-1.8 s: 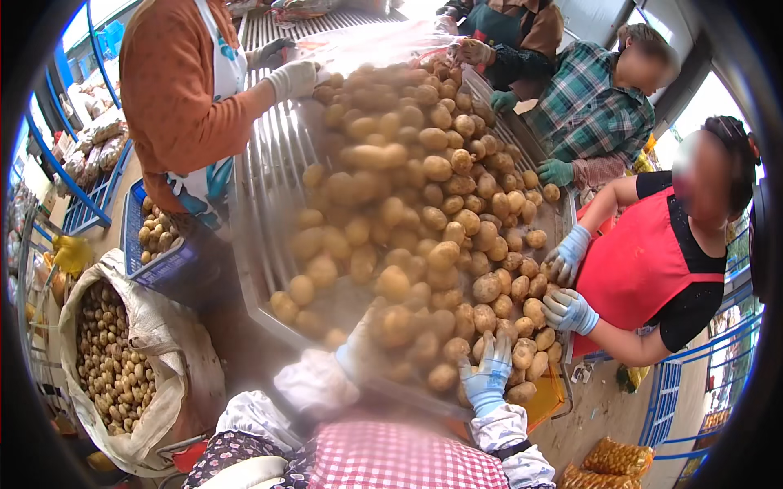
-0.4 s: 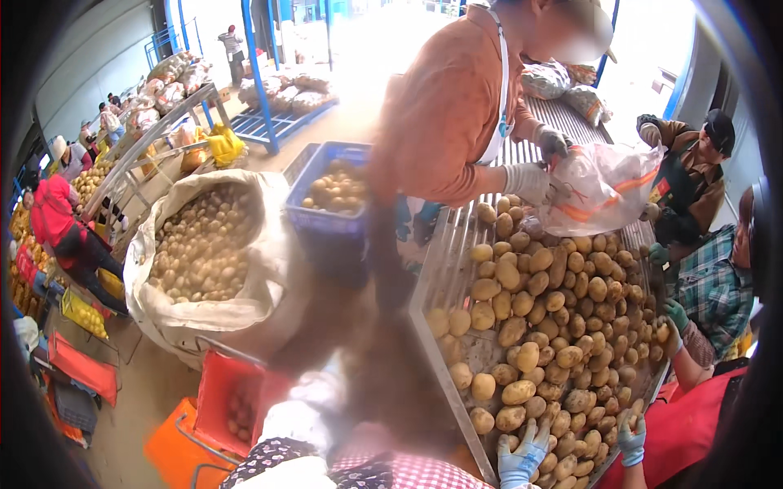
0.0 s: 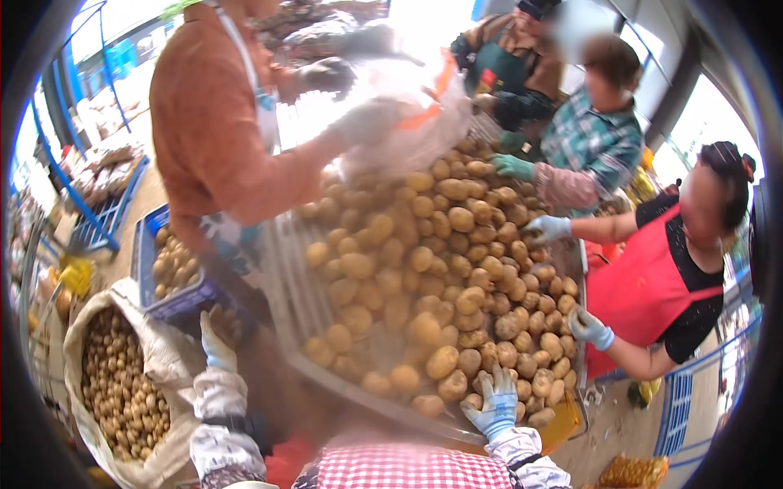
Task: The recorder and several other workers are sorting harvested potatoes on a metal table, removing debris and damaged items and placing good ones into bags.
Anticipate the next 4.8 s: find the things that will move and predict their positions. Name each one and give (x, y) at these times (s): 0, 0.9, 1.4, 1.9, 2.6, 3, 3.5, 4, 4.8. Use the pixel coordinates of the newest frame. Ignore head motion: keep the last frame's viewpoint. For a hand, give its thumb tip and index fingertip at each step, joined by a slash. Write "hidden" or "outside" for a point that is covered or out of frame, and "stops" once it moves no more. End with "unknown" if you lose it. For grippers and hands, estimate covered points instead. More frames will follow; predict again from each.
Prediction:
left hand: (202, 313)/(218, 308) (459, 387)/(473, 352) (461, 410)/(476, 377) (445, 346)/(445, 307) (433, 378)/(432, 340) (407, 331)/(401, 291) (429, 288)/(421, 257) (418, 236)/(422, 225) (437, 323)/(445, 318)
right hand: (464, 405)/(482, 377) (532, 430)/(529, 428) (523, 411)/(535, 396) (475, 404)/(490, 379) (467, 399)/(484, 373) (476, 393)/(499, 371) (481, 396)/(500, 377) (483, 395)/(499, 379) (485, 383)/(500, 367)

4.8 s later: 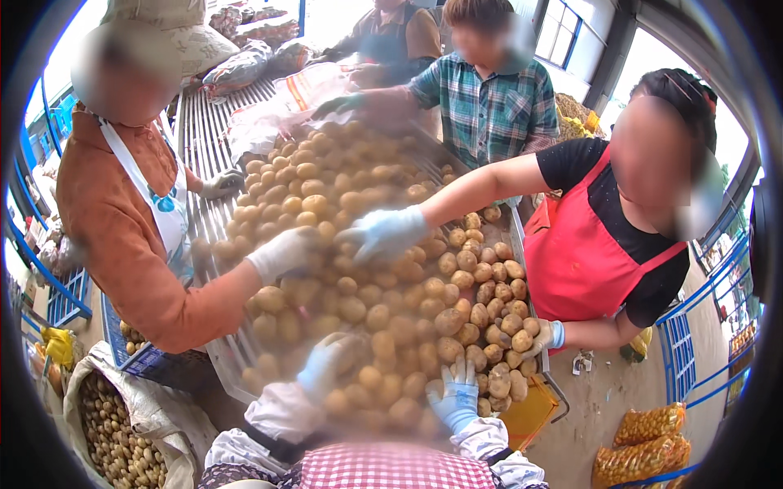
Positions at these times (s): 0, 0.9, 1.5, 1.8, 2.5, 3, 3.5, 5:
left hand: (349, 341)/(361, 334) (323, 381)/(318, 352) (312, 376)/(300, 354) (314, 375)/(302, 355) (315, 381)/(304, 360) (304, 390)/(292, 368) (296, 386)/(288, 366) (350, 399)/(353, 379)
right hand: (432, 387)/(446, 368) (451, 374)/(456, 354) (375, 351)/(369, 319) (377, 328)/(372, 318) (374, 287)/(373, 276) (352, 350)/(353, 316) (458, 368)/(459, 362) outside

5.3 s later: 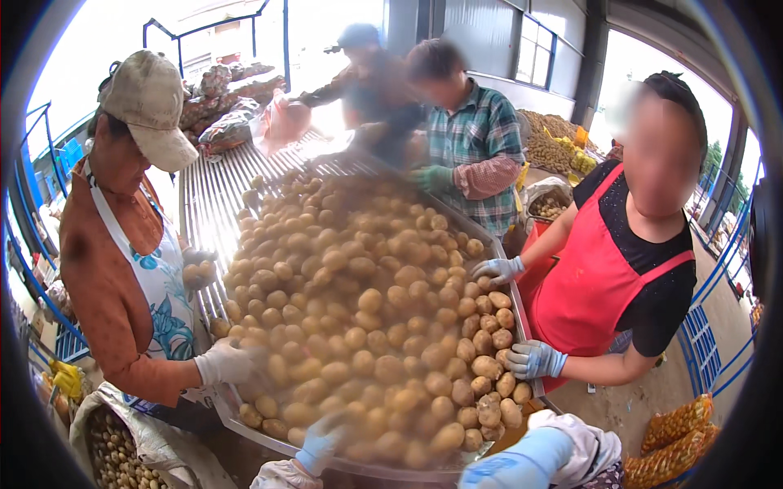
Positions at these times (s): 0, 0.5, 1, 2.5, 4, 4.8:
left hand: (344, 429)/(347, 414) (351, 421)/(352, 406) (347, 421)/(351, 408) (383, 402)/(383, 387) (361, 435)/(359, 416) (391, 430)/(400, 419)
right hand: outside outside outside (489, 442)/(501, 424) (466, 454)/(473, 435) (507, 413)/(503, 409)

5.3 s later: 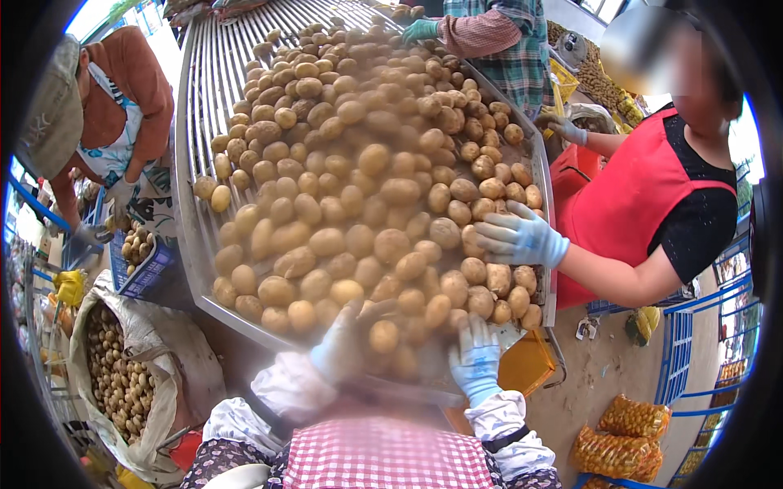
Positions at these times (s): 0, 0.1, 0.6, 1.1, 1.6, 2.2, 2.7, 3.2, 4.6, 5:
handful of potatoes: hidden hidden hidden hidden (274, 295) (255, 291) (239, 288) (217, 317) hidden hidden
left hand: (360, 295)/(402, 306) (362, 304)/(392, 304) (287, 311)/(277, 277) (285, 307)/(277, 278) (254, 285)/(273, 266) (231, 276)/(266, 273) (222, 272)/(248, 271) (205, 308)/(221, 304) (234, 334)/(209, 307) (380, 323)/(376, 276)
right hand: (458, 347)/(468, 316) (466, 340)/(483, 312) (402, 329)/(417, 299) (386, 293)/(401, 255) (369, 323)/(374, 284) (500, 3)/outside (394, 313)/(393, 271) (406, 314)/(422, 286) (505, 319)/(494, 324) (512, 361)/(504, 355)

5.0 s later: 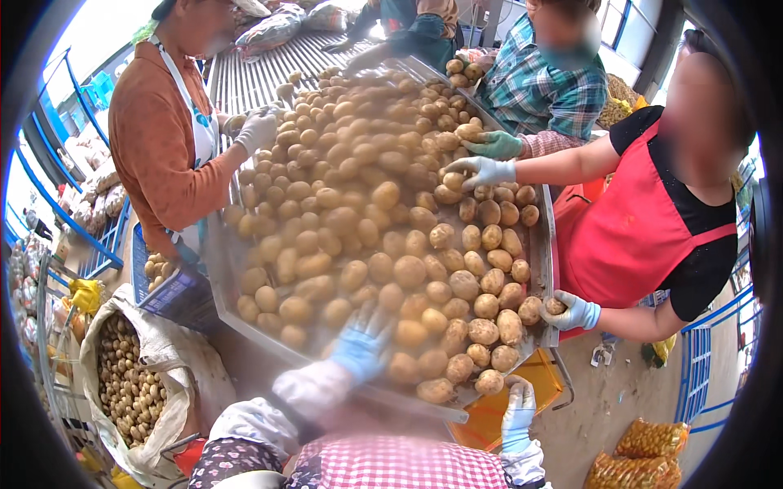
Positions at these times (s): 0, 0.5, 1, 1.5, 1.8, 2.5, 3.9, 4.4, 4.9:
left hand: (391, 350)/(388, 305) (370, 234)/(369, 209) (288, 299)/(288, 282) (244, 315)/(236, 297) (345, 309)/(331, 267) (412, 335)/(412, 284) (383, 308)/(388, 302) (364, 328)/(367, 296) (357, 331)/(353, 302)
right hand: (518, 386)/(510, 380) (446, 369)/(453, 345) (467, 359)/(472, 345) (460, 363)/(466, 348) (475, 374)/(477, 370) (453, 375)/(468, 349) (475, 340)/(485, 315) (453, 343)/(473, 313) (491, 342)/(508, 321)

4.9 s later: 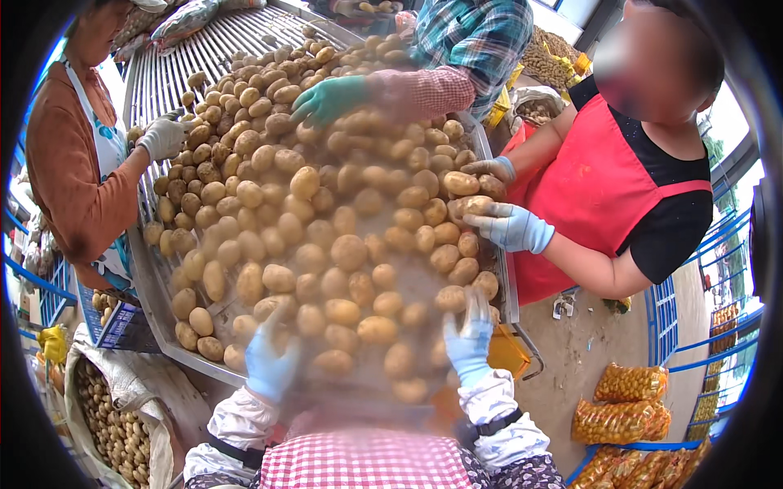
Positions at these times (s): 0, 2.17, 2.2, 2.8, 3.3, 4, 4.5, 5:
handful of potatoes: hidden hidden hidden (263, 332) (293, 314) (132, 331) hidden hidden
left hand: (295, 339)/(284, 308) (243, 333)/(226, 301) (245, 333)/(229, 300) (226, 311)/(260, 303) (257, 288)/(306, 282) (118, 325)/(126, 310) (113, 298)/(111, 288) (274, 311)/(270, 274)
right hand: (442, 322)/(456, 298) (417, 319)/(432, 290) (423, 317)/(441, 289) (436, 284)/(403, 275) (332, 309)/(340, 276) (363, 320)/(367, 273) (375, 310)/(390, 290) (381, 306)/(404, 277)

